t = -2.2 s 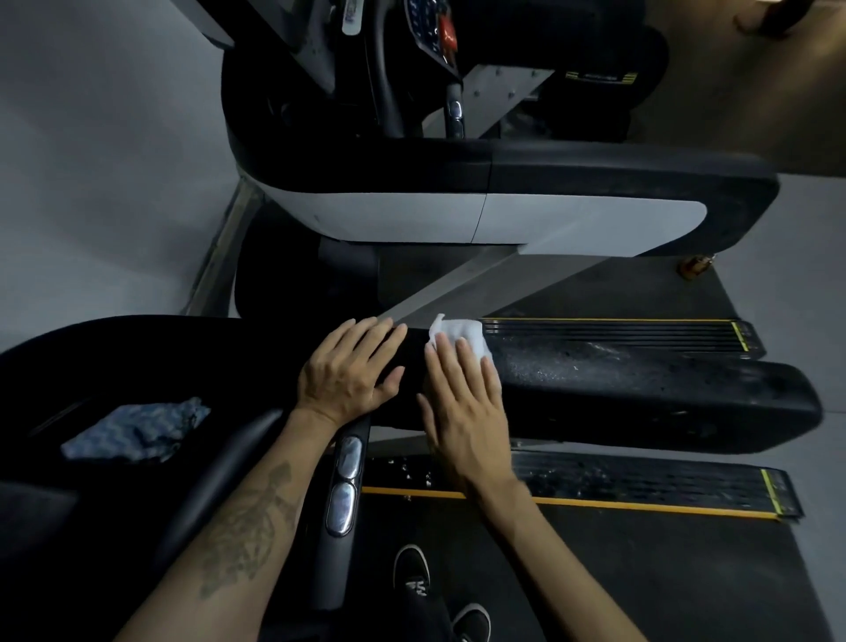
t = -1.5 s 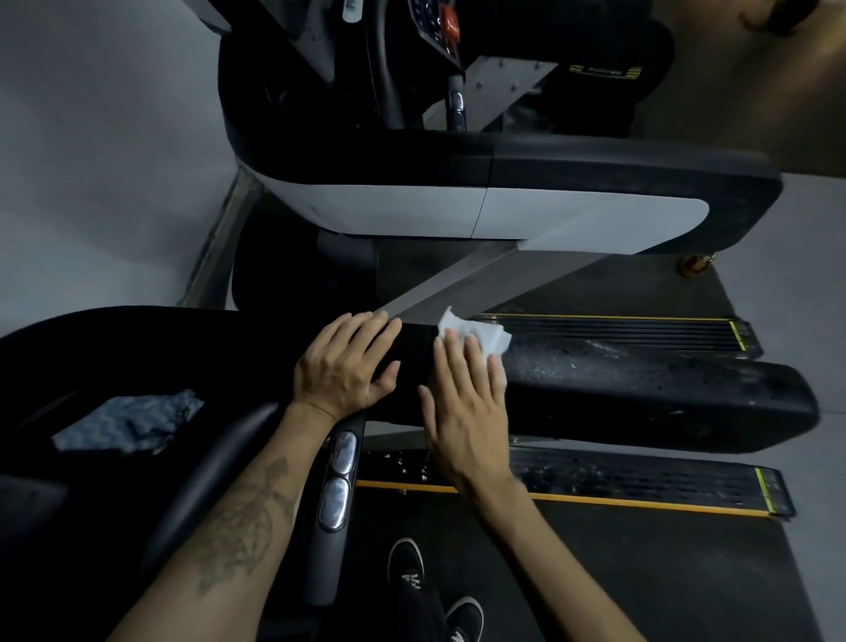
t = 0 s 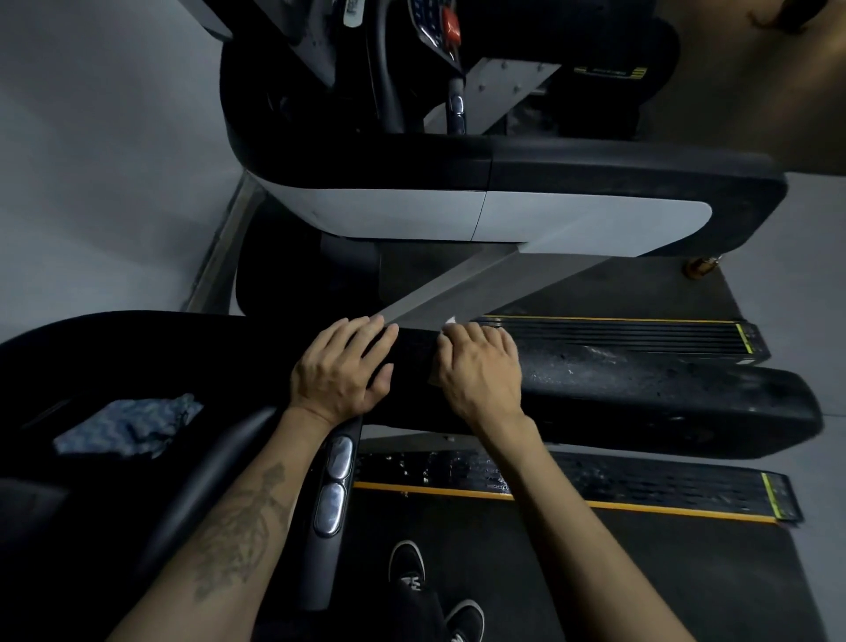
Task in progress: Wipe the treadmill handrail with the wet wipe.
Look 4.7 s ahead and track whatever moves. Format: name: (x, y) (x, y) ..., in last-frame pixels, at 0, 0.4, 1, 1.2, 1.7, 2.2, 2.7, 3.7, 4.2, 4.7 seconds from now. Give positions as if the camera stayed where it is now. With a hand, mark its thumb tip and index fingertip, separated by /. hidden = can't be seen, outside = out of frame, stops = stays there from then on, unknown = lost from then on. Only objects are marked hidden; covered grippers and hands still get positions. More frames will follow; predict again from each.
white wet wipe: (452, 323) (459, 324) (470, 325) (455, 350) (492, 333) (506, 350) (497, 350) (529, 359) (518, 355) (516, 356)
left hand: (388, 355)/(390, 318) (387, 354)/(389, 318) (388, 353)/(389, 319) (387, 354)/(389, 319) (387, 353)/(388, 319) (391, 353)/(388, 322) (427, 376)/(413, 332) (460, 366)/(424, 333) (460, 367)/(429, 330) (467, 368)/(428, 331)
right hand: (446, 337)/(448, 339) (439, 329)/(443, 340) (460, 344)/(471, 356) (461, 333)/(466, 347) (467, 358)/(481, 329) (455, 391)/(484, 352) (456, 394)/(475, 352) (485, 421)/(511, 366) (471, 421)/(498, 363) (475, 424)/(488, 363)

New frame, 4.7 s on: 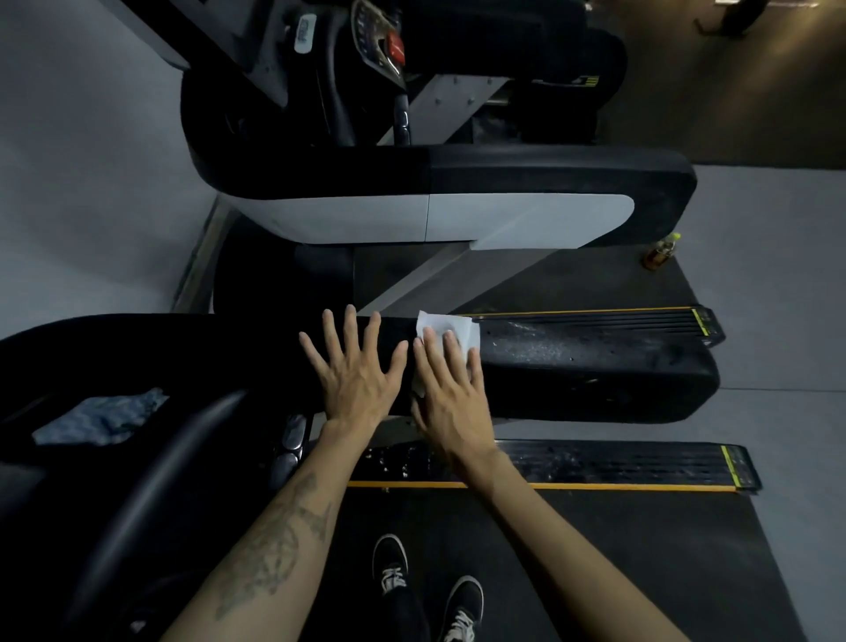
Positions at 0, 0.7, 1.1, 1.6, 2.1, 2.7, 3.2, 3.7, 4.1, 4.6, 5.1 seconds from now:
white wet wipe: (447, 334) (449, 331) (443, 331) (444, 330) (473, 331) (467, 330) (471, 324) (467, 317) (469, 328) (459, 329) (469, 334)
left hand: (402, 344)/(371, 317) (401, 343)/(374, 316) (399, 343)/(373, 315) (400, 345)/(374, 315) (400, 344)/(374, 314) (399, 345)/(374, 315) (411, 337)/(393, 321) stops
right hand: (415, 396)/(423, 341) (419, 398)/(431, 342) (416, 402)/(426, 343) (422, 395)/(424, 338) (443, 383)/(462, 336) (427, 382)/(447, 334) (438, 380)/(454, 332) (436, 357)/(447, 320) (444, 332)/(444, 305) (426, 327)/(430, 321) (445, 329)/(446, 313)

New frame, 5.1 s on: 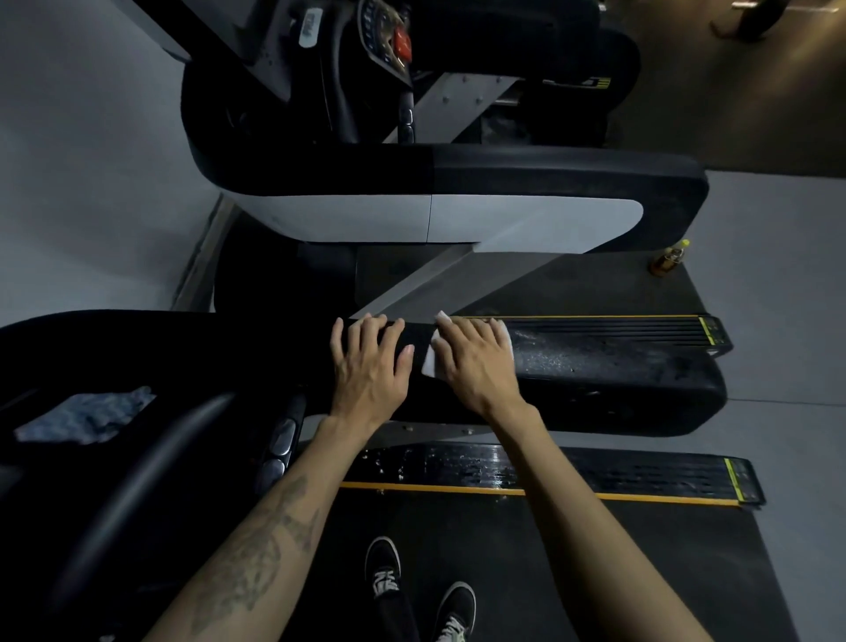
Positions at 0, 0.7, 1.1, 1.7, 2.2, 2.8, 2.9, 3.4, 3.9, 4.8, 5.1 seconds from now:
white wet wipe: (467, 342) (481, 341) (508, 339) (500, 345) (495, 347) (490, 353) (501, 354) (518, 348) (528, 348) (553, 342) (572, 350)
left hand: (404, 345)/(391, 324) (403, 345)/(392, 326) (404, 345)/(393, 325) (403, 343)/(398, 324) (402, 345)/(395, 323) (409, 355)/(402, 329) (409, 356)/(404, 330) (410, 356)/(406, 331) (439, 355)/(446, 337) (488, 348)/(473, 320) (486, 345)/(470, 321)
right hand: (441, 336)/(443, 319) (478, 334)/(490, 339) (496, 365)/(497, 331) (477, 342)/(496, 321) (460, 359)/(488, 328) (467, 394)/(477, 351) (482, 395)/(494, 355) (487, 384)/(510, 346) (480, 381)/(518, 345) (508, 381)/(535, 342) (540, 399)/(556, 357)

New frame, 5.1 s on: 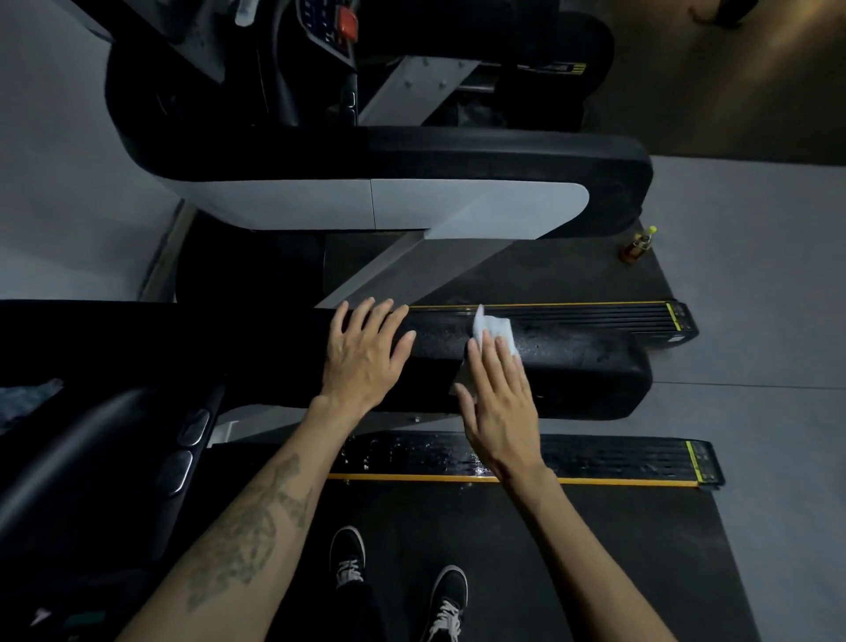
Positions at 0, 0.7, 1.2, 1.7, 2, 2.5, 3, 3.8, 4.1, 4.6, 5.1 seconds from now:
white wet wipe: (492, 334) (459, 322) (455, 327) (451, 327) (467, 326) (474, 327) (484, 326) (519, 329) (500, 328) (504, 339) (519, 342)
left hand: (405, 330)/(394, 306) (402, 328)/(393, 306) (399, 326)/(393, 305) (399, 326)/(394, 306) (400, 326)/(394, 306) (401, 326)/(393, 305) (402, 327)/(394, 305) (402, 327)/(395, 305) (404, 330)/(396, 305) (444, 346)/(440, 319) (452, 351)/(445, 318)
right hand: (459, 383)/(478, 341) (422, 347)/(445, 306) (431, 328)/(442, 305) (428, 325)/(430, 316) (452, 313)/(466, 326) (457, 313)/(464, 319) (466, 313)/(476, 317) (501, 361)/(502, 324) (473, 354)/(480, 322) (477, 374)/(486, 336) (499, 391)/(497, 348)

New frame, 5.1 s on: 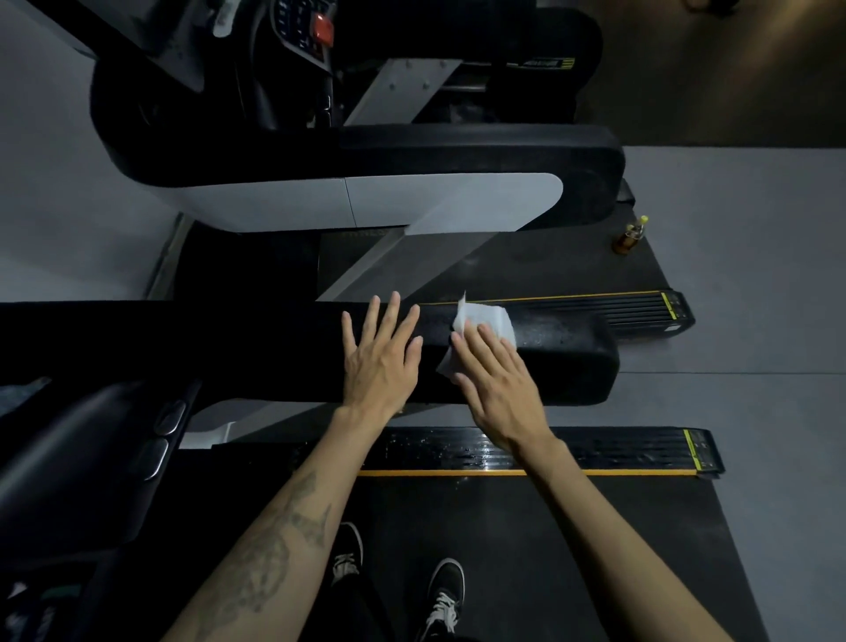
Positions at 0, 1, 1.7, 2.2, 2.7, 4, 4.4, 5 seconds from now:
white wet wipe: (481, 326) (530, 325) (527, 324) (519, 318) (517, 317) (504, 314) (539, 313) (562, 319)
left hand: (416, 337)/(411, 306) (458, 321)/(456, 300) (460, 323)/(456, 300) (467, 322)/(455, 300) (472, 323)/(456, 301) (472, 324)/(457, 300) (472, 322)/(457, 299) (491, 330)/(479, 305)
right hand: (462, 374)/(461, 333) (508, 352)/(518, 319) (494, 358)/(511, 320) (495, 352)/(505, 312) (504, 325)/(501, 303) (515, 308)/(512, 308) (531, 312)/(536, 292) (549, 354)/(545, 320)

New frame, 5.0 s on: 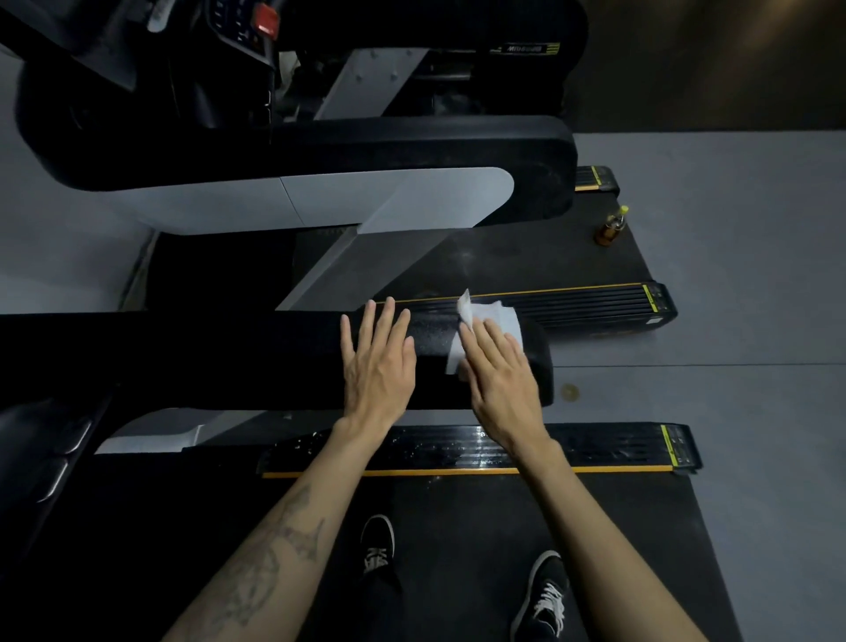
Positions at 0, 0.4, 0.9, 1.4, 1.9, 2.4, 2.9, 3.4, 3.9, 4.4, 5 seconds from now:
white wet wipe: (484, 326) (498, 328) (505, 330) (506, 330) (504, 326) (536, 335) (547, 358) (547, 358) (550, 350) (555, 345) (552, 341)
left hand: (407, 338)/(401, 311) (442, 344)/(433, 315) (446, 344)/(434, 315) (451, 345)/(437, 314) (450, 344)/(438, 313) (457, 343)/(446, 315) (513, 320)/(503, 311) (513, 321)/(503, 310) (513, 321)/(504, 310) (519, 327)/(515, 306) (527, 328)/(506, 313)
right hand: (469, 362)/(468, 326) (478, 344)/(483, 315) (491, 350)/(494, 316) (498, 345)/(495, 314) (510, 333)/(509, 312) (534, 369)/(536, 336) (547, 372)/(551, 348) (547, 367)/(553, 345) (548, 358)/(551, 341) (552, 350)/(552, 336) (552, 355)/(552, 334)

